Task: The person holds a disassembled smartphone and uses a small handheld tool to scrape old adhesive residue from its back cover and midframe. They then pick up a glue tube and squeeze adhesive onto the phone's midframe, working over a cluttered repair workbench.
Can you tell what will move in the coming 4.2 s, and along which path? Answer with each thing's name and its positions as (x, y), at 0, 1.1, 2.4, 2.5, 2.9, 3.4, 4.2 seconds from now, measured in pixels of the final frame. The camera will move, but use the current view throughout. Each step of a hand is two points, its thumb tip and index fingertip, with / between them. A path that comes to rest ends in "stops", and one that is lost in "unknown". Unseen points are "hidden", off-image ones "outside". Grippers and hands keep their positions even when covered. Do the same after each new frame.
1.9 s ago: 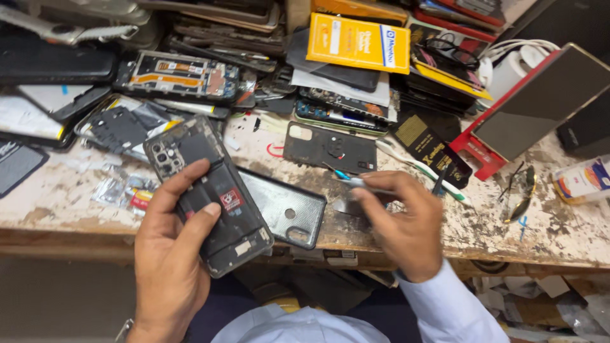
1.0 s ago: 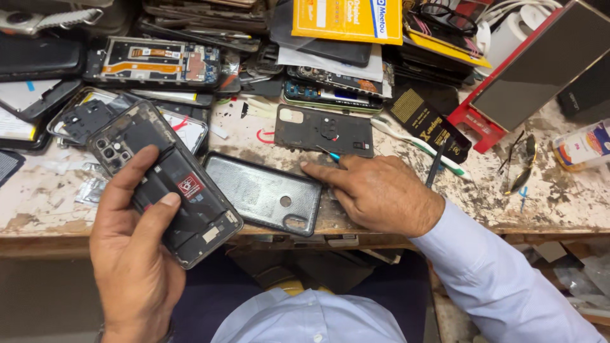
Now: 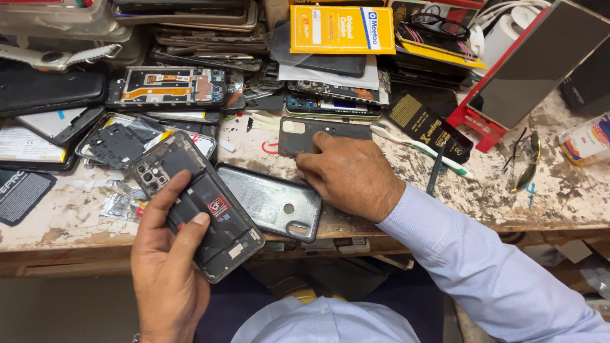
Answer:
disassembled smartphone: (198, 205) (228, 199) (248, 197) (245, 200) (226, 205) (224, 212) (238, 218)
white paper sleeve with blue writing: (329, 73) (329, 73) (329, 73) (329, 73) (329, 73) (318, 56) (320, 87)
left hand: (204, 216)/(186, 175) (235, 212)/(217, 170) (247, 205)/(192, 139) (242, 209)/(186, 143) (227, 212)/(173, 150) (225, 223)/(177, 162) (212, 208)/(241, 188)
right hand: (304, 177)/(305, 168) (351, 144)/(356, 138) (377, 95)/(376, 87) (369, 88)/(371, 84) (359, 85)/(363, 76) (372, 50)/(377, 44) (397, 52)/(405, 41)

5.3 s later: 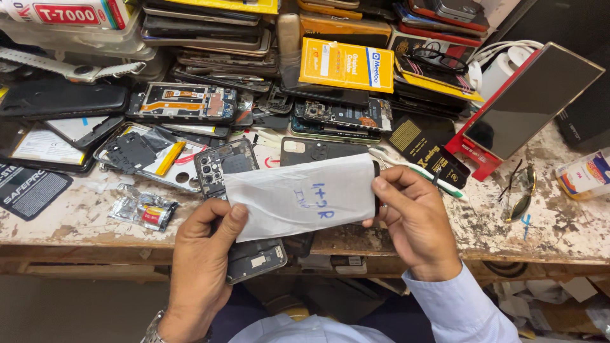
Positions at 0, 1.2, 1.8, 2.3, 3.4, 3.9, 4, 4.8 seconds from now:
disassembled smartphone: (240, 212) (261, 238) (264, 238) (215, 237) (181, 230) (156, 200) (137, 200) (140, 195)
white paper sleeve with blue writing: (300, 197) (241, 142) stops
dark glossy phone back cover: (376, 188) (328, 228) (341, 201) (372, 181) (263, 201) (257, 175) stops
white T-7000 glue tube: (63, 12) (63, 12) (63, 12) (63, 12) (63, 12) (63, 12) (63, 12) (207, 96)
small white glue cap: outside outside outside outside outside outside outside (135, 122)
left hand: (241, 211)/(242, 220) (258, 229)/(273, 231) (273, 240)/(275, 225) (214, 246)/(153, 180) (176, 244)/(124, 192) (127, 196)/(117, 162) (124, 203)/(104, 161) (130, 190)/(151, 178)
right hand: (382, 179)/(378, 182) (382, 251)/(392, 258) (395, 214)/(402, 189) (412, 156)/(418, 139) (285, 170)/(284, 156) (192, 114)/(197, 106) (94, 54)/(94, 38) (208, 85)/(190, 56)

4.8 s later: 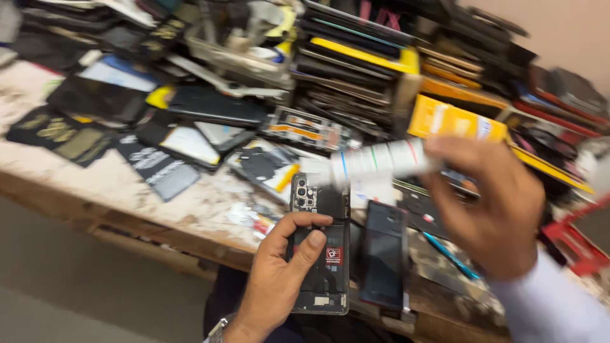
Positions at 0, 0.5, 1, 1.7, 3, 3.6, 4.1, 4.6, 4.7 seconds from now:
disassembled smartphone: (320, 244) (462, 313) (464, 310) (449, 302) (460, 314) (456, 313) (449, 310) (443, 306) (444, 307)
white T-7000 glue tube: (383, 162) (543, 333) (528, 321) (596, 289) (535, 271) (544, 274) (552, 273) stops
small white glue cap: (319, 172) (465, 311) (449, 299) (428, 298) (447, 325) (438, 323) (432, 318) stops
left hand: (318, 239)/(327, 228) (469, 317)/(467, 313) (472, 309)/(467, 306) (460, 309)/(450, 316) (478, 335)/(465, 338) (469, 333)/(455, 335) (457, 328)/(448, 334) (440, 321)/(438, 327) (440, 322)/(438, 326)
right hand: (430, 171)/(440, 151) outside outside/(549, 315) outside/(601, 303) outside/(555, 269) outside/(561, 275) outside/(578, 276) outside/(579, 275) outside/(577, 276)

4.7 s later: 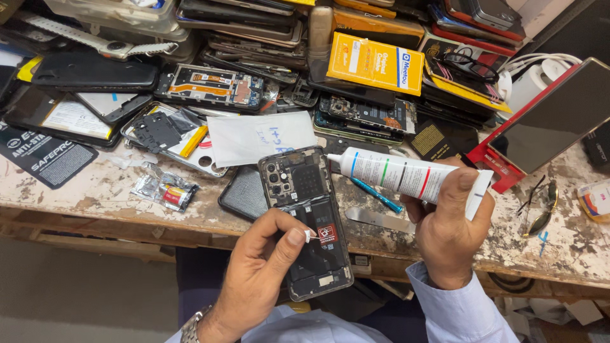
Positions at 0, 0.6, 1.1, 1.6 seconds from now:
disassembled smartphone: (306, 223) (298, 216) (290, 214) (286, 213)
white T-7000 glue tube: (410, 177) (404, 187) (399, 197) (400, 210)
small white glue cap: (309, 234) (297, 225) (288, 222) (284, 222)
left hand: (298, 236)/(304, 242) (285, 224)/(295, 232) (276, 220)/(288, 228) (271, 220)/(283, 229)
right hand: (471, 174)/(429, 173) (463, 183)/(418, 181) (459, 194)/(411, 194) (462, 208)/(412, 210)

